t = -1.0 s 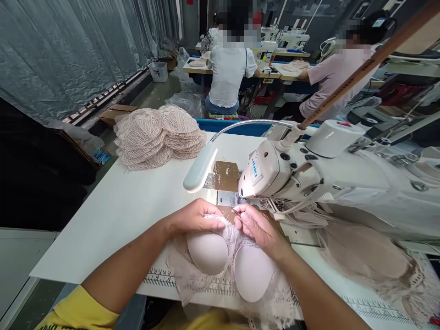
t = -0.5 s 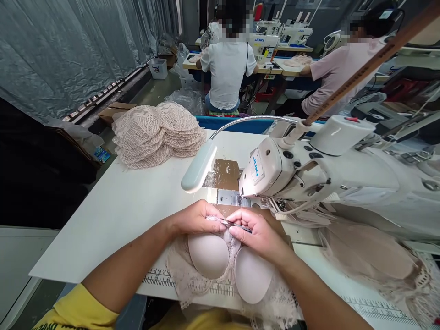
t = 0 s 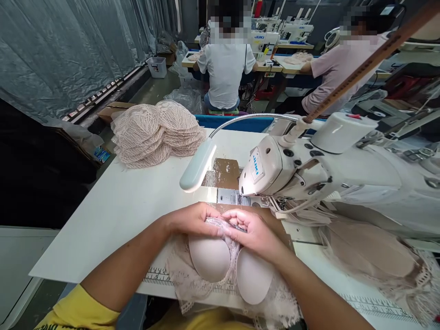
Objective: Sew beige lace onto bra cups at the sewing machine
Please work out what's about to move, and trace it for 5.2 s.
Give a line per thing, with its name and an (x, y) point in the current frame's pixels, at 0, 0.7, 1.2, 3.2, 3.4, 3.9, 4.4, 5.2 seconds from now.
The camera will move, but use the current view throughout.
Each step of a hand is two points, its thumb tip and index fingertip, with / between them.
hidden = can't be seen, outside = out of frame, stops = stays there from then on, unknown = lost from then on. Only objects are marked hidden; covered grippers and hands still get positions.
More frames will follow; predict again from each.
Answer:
beige lace bra with joined cups: (232, 268) (231, 263) (232, 261) (174, 235) (141, 155) (159, 130) (153, 119) (153, 119)
metal thread snips: (237, 226) (237, 222) (235, 219) (182, 228) (125, 164) (240, 209) (323, 241) outside
left hand: (220, 236)/(220, 235) (220, 226)/(216, 224) (225, 221)/(224, 224) (125, 229)/(124, 233) (76, 162)/(87, 158) (153, 140)/(143, 116) (167, 218)/(174, 201) (347, 305)/(332, 283)
right hand: (227, 225)/(226, 219) (226, 222)/(225, 225) (231, 222)/(225, 216) (197, 216)/(195, 214) (154, 160)/(154, 148) (178, 143)/(170, 131) (302, 232)/(295, 223) (394, 273)/(381, 271)

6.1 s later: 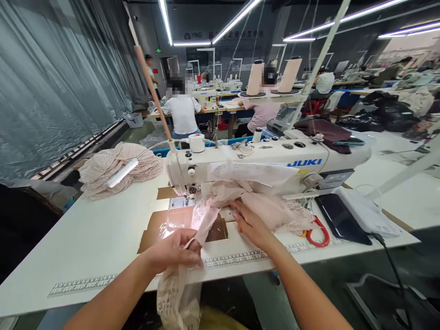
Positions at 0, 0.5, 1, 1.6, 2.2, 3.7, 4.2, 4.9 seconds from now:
metal thread snips: hidden hidden (151, 250) (193, 231) (227, 217) stops
bra cup with beige lace: (210, 209) (122, 263) (148, 238) (148, 234) (114, 226) stops
bra cup with beige lace: (177, 293) (60, 329) (69, 315) (81, 314) (141, 296) (97, 295) (154, 279) (152, 282)
left hand: (198, 257)/(189, 252) (73, 254)/(97, 245) (104, 286)/(130, 258) (114, 291)/(145, 238) (148, 255)/(162, 231) outside/(159, 278) (129, 276)/(137, 278) (139, 296)/(164, 271)
right hand: (233, 212)/(226, 202) (213, 212)/(212, 212) (128, 262)/(131, 257) (114, 265)/(117, 266) (138, 293)/(147, 281) unknown

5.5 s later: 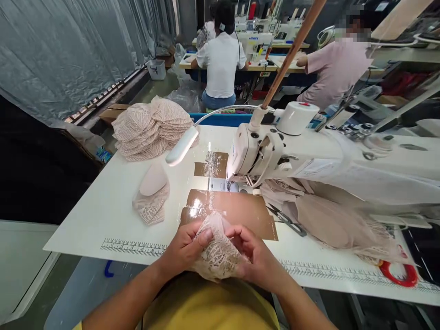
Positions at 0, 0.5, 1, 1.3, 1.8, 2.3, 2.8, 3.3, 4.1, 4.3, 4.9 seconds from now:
bra cup with beige lace: (217, 247) (214, 245) (215, 238) (215, 242) (214, 229) (214, 235) (205, 244) (206, 249) (208, 255) (211, 252) (192, 208)
left hand: (211, 232)/(210, 244) (207, 228)/(206, 245) (201, 223)/(201, 242) (208, 230)/(208, 248) (205, 241)/(218, 224) (185, 273)/(195, 247) (206, 260)/(203, 256) (201, 241)/(200, 248) (212, 240)/(204, 246) (217, 246)/(210, 242) (189, 191)/(184, 198)
right hand: (232, 258)/(225, 240) (225, 240)/(221, 231) (232, 237)/(227, 240) (229, 242)/(222, 254) (226, 238)/(227, 253) (224, 243)/(226, 241) (217, 238)/(222, 248) (227, 243)/(216, 238) (219, 238)/(219, 241) (221, 235)/(227, 248) (251, 213)/(246, 216)

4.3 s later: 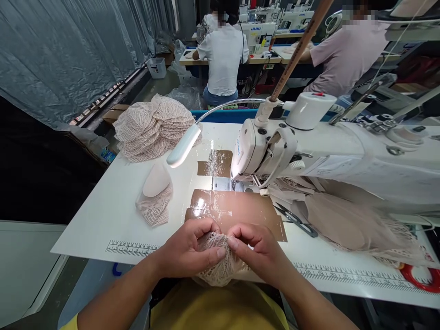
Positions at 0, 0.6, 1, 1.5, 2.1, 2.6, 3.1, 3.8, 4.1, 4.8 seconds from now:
bra cup with beige lace: (155, 193) (155, 193) (155, 193) (155, 193) (155, 193) (155, 193) (155, 193) (138, 225) (193, 259) outside
bra cup with beige lace: (217, 258) (196, 211) (210, 197) (219, 213) (216, 193) (213, 189) (212, 188) (175, 201) (175, 201) (135, 199)
left hand: (224, 250)/(216, 246) (192, 193)/(188, 200) (236, 207)/(233, 215) (233, 204)/(237, 202) (227, 193)/(235, 193) (225, 192)/(234, 187) (224, 195)/(227, 180) (123, 215)/(140, 206) (176, 231)/(190, 222) (170, 219)/(164, 196)
right hand: (227, 239)/(234, 252) (259, 215)/(253, 217) (247, 205)/(238, 207) (247, 208)/(235, 204) (247, 202)/(235, 191) (248, 202)/(233, 194) (244, 200)/(233, 193) (235, 216)/(229, 198) (209, 239)/(200, 229) (355, 279)/(347, 258)

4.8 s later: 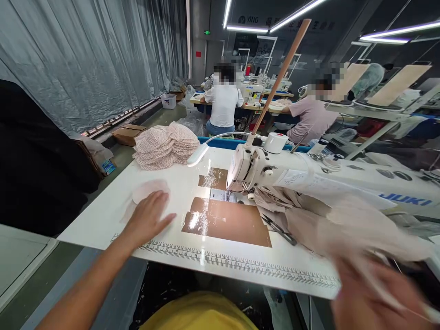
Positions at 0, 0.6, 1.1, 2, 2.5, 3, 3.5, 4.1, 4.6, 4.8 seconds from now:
bra cup with beige lace: (361, 231) (218, 235) (221, 270) (209, 251) (218, 259) (216, 250) (222, 244) (184, 193) (209, 198) (209, 195)
left hand: (175, 216)/(171, 197) (194, 230)/(201, 231) (207, 263)/(214, 230) (179, 219)/(193, 235) (218, 260)/(215, 252) (216, 241)/(214, 235) (222, 225)/(218, 233) (182, 178)/(177, 183) (226, 215)/(224, 221) (227, 207)/(225, 214)
right hand: (313, 257)/(309, 246) (243, 240)/(245, 242) (221, 259)/(224, 256) (232, 245)/(238, 256) (221, 252)/(222, 251) (225, 231)/(229, 240) (228, 222)/(232, 234) (251, 212)/(250, 221) (237, 212)/(227, 214) (237, 216)/(227, 214)

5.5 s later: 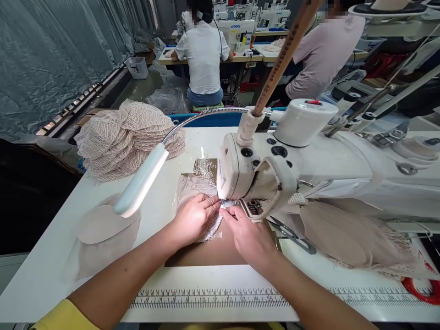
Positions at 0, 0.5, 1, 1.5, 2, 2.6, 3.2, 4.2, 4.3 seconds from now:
bra cup with beige lace: (197, 202) (196, 201) (200, 261) (201, 255) (208, 261) (207, 262) (210, 258) (189, 224) (189, 223)
left hand: (216, 212)/(218, 214) (209, 208)/(217, 197) (198, 260)/(216, 258) (185, 202)/(189, 201) (213, 220)/(220, 212) (219, 224)/(211, 222) (217, 231)/(224, 221) (217, 238)/(213, 240) (215, 233)/(210, 240)
right hand: (238, 222)/(221, 209) (239, 223)/(222, 211) (234, 228)/(222, 220) (226, 236)/(223, 239) (234, 226)/(224, 224) (235, 225)/(223, 222) (236, 223)/(223, 219) (237, 233)/(225, 235) (235, 239)/(222, 241)

